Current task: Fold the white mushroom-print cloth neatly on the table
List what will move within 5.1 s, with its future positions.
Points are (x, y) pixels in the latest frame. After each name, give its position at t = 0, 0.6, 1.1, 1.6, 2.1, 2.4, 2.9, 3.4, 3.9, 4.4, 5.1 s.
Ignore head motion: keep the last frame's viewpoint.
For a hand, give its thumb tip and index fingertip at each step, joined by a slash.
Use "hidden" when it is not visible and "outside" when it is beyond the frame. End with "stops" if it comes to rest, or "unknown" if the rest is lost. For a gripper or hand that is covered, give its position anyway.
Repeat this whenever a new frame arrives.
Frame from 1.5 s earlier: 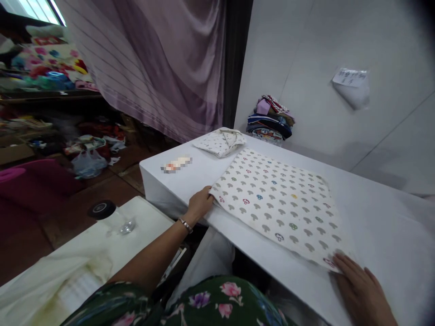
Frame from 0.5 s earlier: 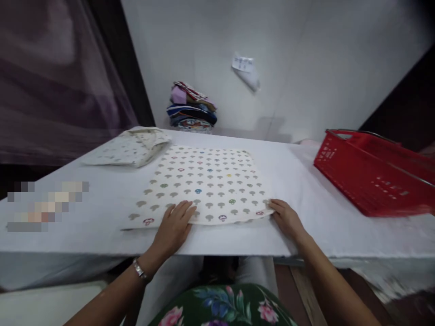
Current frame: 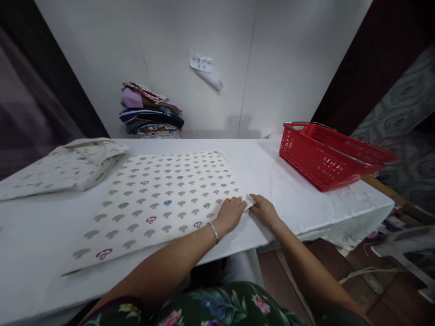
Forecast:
white mushroom-print cloth: (167, 197) (164, 194) (164, 195) (164, 196) (183, 195) (186, 198) (182, 197) (176, 199) (182, 196) stops
left hand: (241, 208)/(244, 207) (243, 204)/(247, 202) (249, 204)/(251, 203) (247, 206)/(250, 204) (127, 250)/(144, 231) (56, 279)/(78, 252) (53, 283)/(73, 260) (77, 240)/(80, 231) (151, 171)/(148, 165) (150, 163)/(144, 159) (150, 162)/(143, 159)
right hand: (253, 206)/(248, 196) (254, 206)/(251, 193) (256, 204)/(256, 193) (256, 202)/(256, 192) (256, 204)/(257, 196) (255, 205)/(257, 198) (253, 209)/(250, 203) (241, 199)/(238, 197) (206, 161)/(208, 157) (207, 159)/(210, 155) (205, 157)/(208, 153)

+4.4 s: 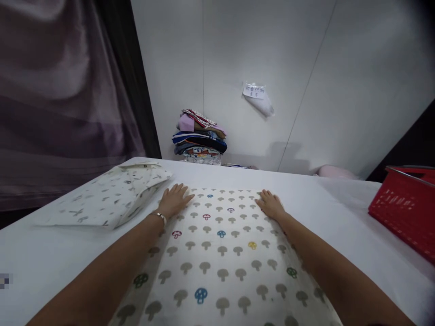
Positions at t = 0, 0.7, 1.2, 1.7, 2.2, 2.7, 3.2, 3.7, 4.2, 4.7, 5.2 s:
left hand: (191, 197)/(186, 189) (192, 195)/(185, 187) (210, 196)/(205, 189) (184, 213)/(179, 202) (149, 291)/(154, 257) outside outside outside outside outside outside
right hand: (257, 200)/(259, 193) (255, 197)/(258, 191) (241, 199)/(243, 191) (266, 216)/(267, 206) (291, 266)/(285, 243) outside outside outside outside outside outside

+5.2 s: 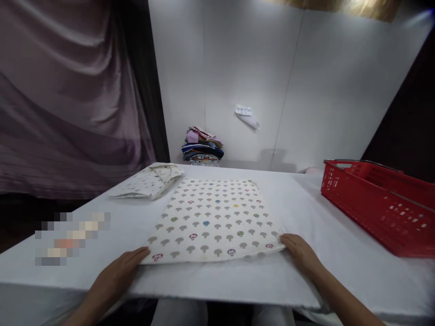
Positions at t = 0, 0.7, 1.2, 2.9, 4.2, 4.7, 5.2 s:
white mushroom-print cloth: (214, 216) (216, 222) (212, 221) (211, 227) (201, 234) stops
left hand: (136, 265)/(149, 253) (133, 280)/(149, 260) (276, 264)/(272, 239) (253, 237)/(253, 235) (141, 272)/(146, 267) (131, 276)/(138, 272) (137, 261)/(137, 274)
right hand: (290, 245)/(278, 240) (299, 260)/(286, 250) (289, 240)/(283, 232) (253, 185)/(254, 185) (178, 180)/(180, 181) (175, 187)/(177, 189) (181, 193)/(180, 193)

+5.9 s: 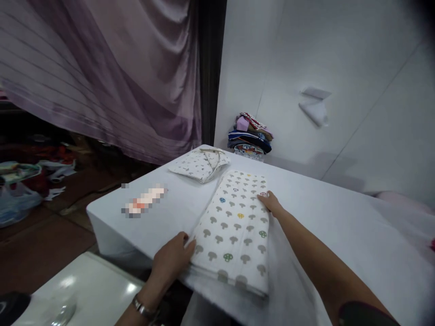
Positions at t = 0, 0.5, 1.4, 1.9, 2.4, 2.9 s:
white mushroom-print cloth: (237, 225) (293, 233) (296, 232) (296, 228) stops
left hand: (193, 242)/(187, 243) (280, 272)/(272, 272) (280, 274)/(271, 256) (281, 289)/(291, 283) (293, 263)/(293, 257) (289, 287)/(296, 285)

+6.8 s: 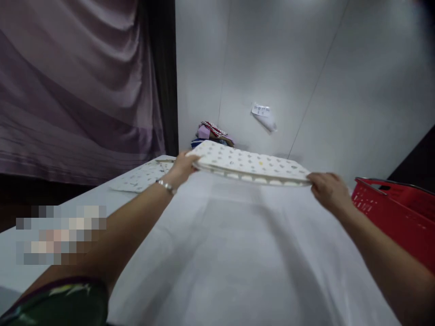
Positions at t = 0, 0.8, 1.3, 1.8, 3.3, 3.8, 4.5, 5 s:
white mushroom-print cloth: (249, 164) (243, 234) (237, 233) (241, 235) (233, 228) stops
left hand: (201, 170)/(195, 163) (178, 242)/(176, 228) (171, 240)/(170, 249) (180, 239)/(175, 246) (215, 248)/(218, 249) (226, 250)/(229, 250) (226, 256)/(230, 253) (231, 255)/(231, 253)
right hand: (314, 189)/(305, 183) (306, 280)/(296, 269) (271, 268)/(265, 258) (274, 274)/(270, 258) (290, 263)/(282, 257) (285, 262)/(277, 255) (279, 270)/(272, 264) (281, 264)/(274, 260)

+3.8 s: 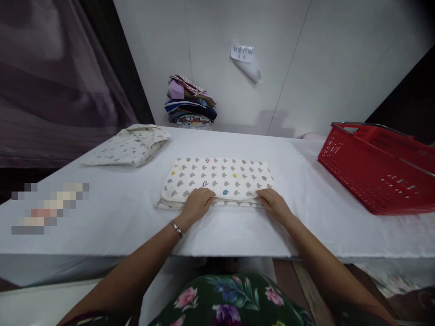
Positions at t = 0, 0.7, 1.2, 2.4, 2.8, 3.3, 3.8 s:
left hand: (213, 198)/(215, 198) (213, 202)/(217, 200) (217, 201)/(218, 199) (223, 196)/(224, 198) stops
right hand: (261, 198)/(255, 194) (256, 203)/(252, 201) (258, 199)/(253, 198) (259, 194)/(254, 194) (257, 198)/(254, 198) (255, 199)/(248, 196) (250, 199)/(243, 198)

